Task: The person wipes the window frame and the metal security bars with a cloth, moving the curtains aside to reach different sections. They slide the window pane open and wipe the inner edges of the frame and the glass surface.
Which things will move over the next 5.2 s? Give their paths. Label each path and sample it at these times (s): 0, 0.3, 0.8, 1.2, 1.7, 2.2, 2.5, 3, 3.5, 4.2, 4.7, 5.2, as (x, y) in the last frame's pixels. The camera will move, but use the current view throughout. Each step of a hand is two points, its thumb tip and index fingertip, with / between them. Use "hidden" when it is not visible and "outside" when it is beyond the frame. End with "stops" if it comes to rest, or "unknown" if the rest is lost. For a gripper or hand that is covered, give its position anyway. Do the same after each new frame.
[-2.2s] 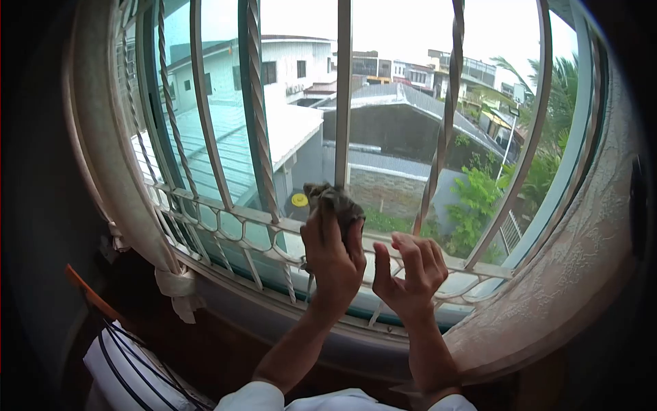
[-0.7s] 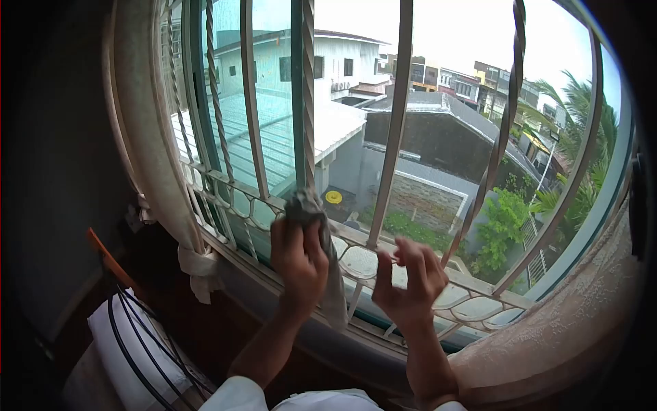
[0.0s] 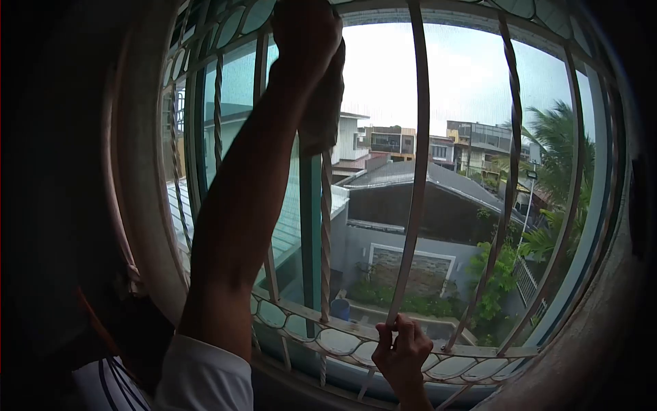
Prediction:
grey cleaning cloth: (324, 98) (331, 182) (315, 300) (327, 117) (316, 299) (307, 380) (296, 389) (243, 358) (231, 335) (263, 228) (257, 143) (269, 288)
left hand: (325, 11)/(306, 15) (338, 189)/(326, 189) (316, 299)/(305, 288) (330, 0)/(313, 4) (315, 307)/(316, 298) (280, 371)/(290, 365) (262, 368)/(264, 364) (229, 354)/(241, 353) (232, 354)/(233, 332) (269, 237)/(258, 214) (274, 56)/(263, 60) (276, 290)/(272, 284)
right hand: (382, 321)/(394, 316) (384, 320)/(392, 315) (382, 325)/(393, 320) (383, 325)/(395, 320) (385, 326)/(396, 317) (332, 386)/(333, 375) (324, 386)/(321, 385) (249, 359)/(255, 355) (232, 338)/(235, 339) (310, 301)/(315, 312) (307, 313)/(312, 315) (289, 321)/(289, 312)

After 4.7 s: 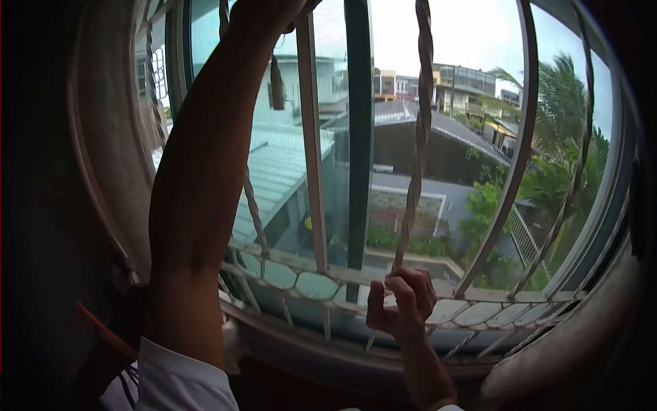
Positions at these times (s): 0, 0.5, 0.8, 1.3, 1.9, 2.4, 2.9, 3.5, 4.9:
grey cleaning cloth: (279, 67) (316, 255) (248, 246) (223, 75) (236, 134) (258, 288) (268, 334) (262, 330) (191, 149)
left hand: outside (326, 257)/(319, 249) (266, 253)/(256, 241) (229, 74)/(226, 82) (240, 124)/(237, 127) (252, 288)/(258, 278) (263, 324)/(267, 321) (244, 324)/(254, 320) (196, 154)/(188, 155)
right hand: (377, 280)/(387, 282) (347, 292)/(348, 282) (323, 280)/(326, 267) (315, 260)/(322, 260) (314, 259)/(321, 264) (272, 303)/(286, 288) (281, 334)/(279, 319) (275, 317)/(269, 315) (249, 235)/(253, 243)

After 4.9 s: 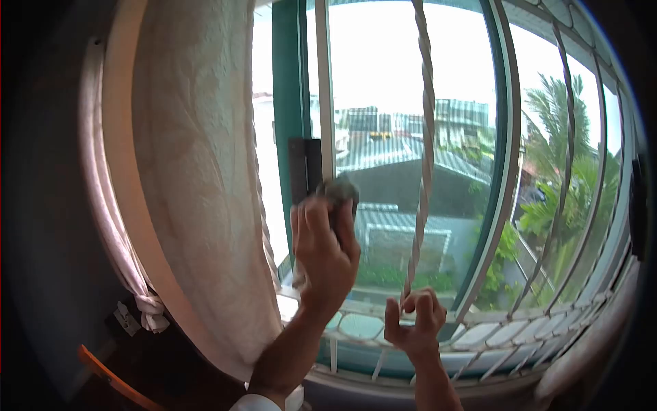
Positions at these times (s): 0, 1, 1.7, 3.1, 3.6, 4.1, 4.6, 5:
grey cleaning cloth: (338, 194) (340, 279) (351, 385) (346, 394) (383, 399) (341, 395) (307, 398) (339, 400)
knotted cream curtain: (195, 185) (195, 185) (195, 185) (195, 185) (195, 185) (187, 262) (153, 195) (90, 224)
left hand: (345, 202)/(332, 202) (342, 282)/(335, 281) (325, 377)/(324, 374) (348, 369)/(348, 369) (369, 395)/(364, 379) (257, 332)/(252, 322) (193, 235)/(190, 220) (127, 230)/(131, 221)
right hand: (393, 297)/(408, 306) (365, 309)/(372, 316) (381, 371)/(383, 373) (388, 393)/(381, 397) (396, 392)/(374, 389) (353, 387)/(340, 385) (322, 395)/(321, 393) (341, 401)/(343, 397)

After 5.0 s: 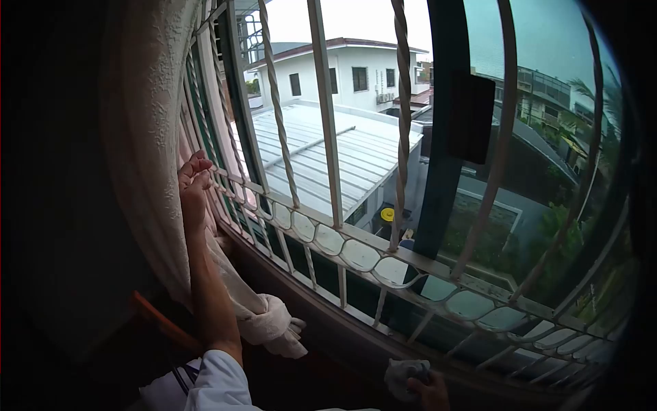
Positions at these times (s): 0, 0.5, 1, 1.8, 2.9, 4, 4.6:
grey cleaning cloth: (407, 377) (387, 362) (408, 202) outside (323, 70) (291, 212) (269, 54)
knotted cream curtain: (154, 164) (164, 186) (231, 98) (236, 95) (231, 94) (200, 126) (203, 95)
left hand: (204, 169)/(210, 158) (262, 132)/(262, 128) (294, 96)/(284, 81) (330, 101)/(330, 117) (285, 90)/(282, 94) (280, 89)/(284, 90) (245, 67)/(244, 79)
right hand: (409, 378)/(412, 374) (390, 363)/(398, 348) (387, 224)/(405, 208) outside (322, 88)/(321, 72) (289, 218)/(298, 194) (271, 66)/(269, 51)

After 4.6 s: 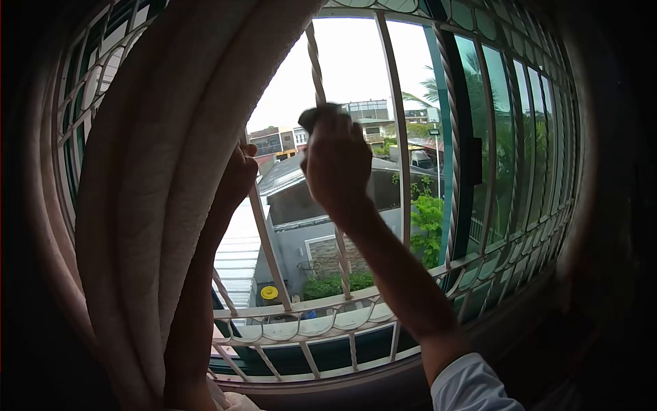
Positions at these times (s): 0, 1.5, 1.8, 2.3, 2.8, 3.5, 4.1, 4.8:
grey cleaning cloth: (320, 119) (238, 79) (235, 66) (278, 177) (350, 328) (186, 171) (177, 96) (229, 289)
knotted cream curtain: (154, 185) (120, 160) (100, 208) (281, 248) (471, 150) stops
left hand: (255, 135)/(243, 155) (164, 124)/(159, 134) (190, 144)/(184, 146) (427, 273)/(414, 266) (339, 388)/(320, 362) (195, 185)/(191, 176) (188, 111)/(184, 104) (236, 301)/(227, 294)
right hand: (317, 136)/(325, 116) (231, 100)/(249, 75) (222, 91)/(241, 80) (330, 315)/(332, 303) (406, 341)/(385, 332) (164, 102)/(189, 98) (190, 105)/(190, 104) (181, 119)/(198, 125)

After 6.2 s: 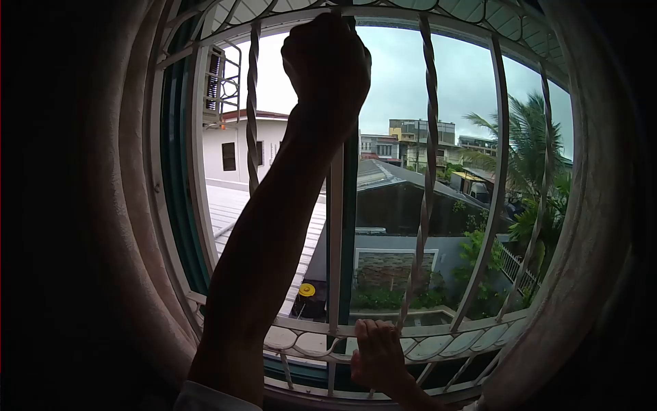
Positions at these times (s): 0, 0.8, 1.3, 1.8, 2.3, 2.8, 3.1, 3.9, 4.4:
grey cleaning cloth: (337, 21) (312, 319) (262, 253) (249, 52) (265, 298) (199, 241) (192, 57) (205, 287) (204, 295)
left hand: (356, 28)/(336, 43) (317, 327)/(301, 304) (273, 254)/(266, 243) (261, 53)/(244, 64) (270, 308)/(259, 293) (213, 248)/(193, 232) (197, 68)/(189, 70) (205, 293)/(203, 288) (199, 299)/(205, 285)
right hand: (359, 350)/(361, 321) (357, 351)/(359, 322) (325, 312)/(337, 292) (324, 309)/(333, 290) (321, 308)/(331, 288) (325, 310)/(334, 291) (326, 312)/(338, 293) (322, 309)/(333, 291) (322, 308)/(333, 290)

